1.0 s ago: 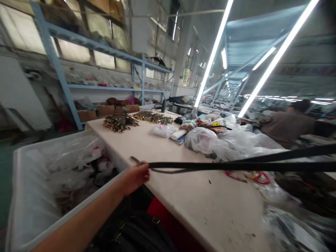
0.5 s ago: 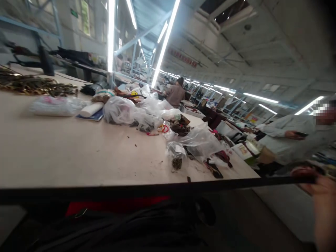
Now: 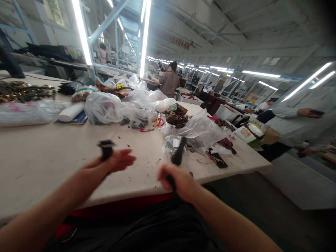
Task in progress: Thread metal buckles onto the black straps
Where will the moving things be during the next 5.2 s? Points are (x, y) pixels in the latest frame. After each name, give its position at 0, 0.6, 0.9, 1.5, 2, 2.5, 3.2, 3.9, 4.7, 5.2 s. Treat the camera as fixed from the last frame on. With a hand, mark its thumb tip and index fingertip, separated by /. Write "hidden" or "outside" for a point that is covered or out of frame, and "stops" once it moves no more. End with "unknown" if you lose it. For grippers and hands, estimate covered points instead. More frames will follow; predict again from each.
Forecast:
black strap with slider buckle: (176, 160) (155, 167) (158, 163) (148, 161) (146, 163) (136, 161) (140, 158) (138, 168) (148, 172) (113, 174)
small metal clasp buckle: hidden (175, 163) (170, 159) (154, 155) (152, 160) (147, 163) hidden hidden hidden hidden
left hand: (120, 152)/(127, 154) (153, 165)/(151, 173) (157, 162)/(152, 169) (145, 161)/(144, 167) (142, 164)/(140, 169) (145, 158)/(145, 170) (134, 159)/(141, 158) (130, 170)/(140, 170) (148, 172)/(142, 174) (142, 176)/(140, 177)
right hand: (163, 164)/(158, 179) (176, 165)/(176, 166) (170, 154)/(171, 158) (158, 151)/(160, 156) (152, 156)/(153, 157) (150, 159)/(143, 158) (144, 154)/(145, 163) (140, 162)/(146, 171) (155, 160)/(151, 168) (145, 173)/(142, 172)

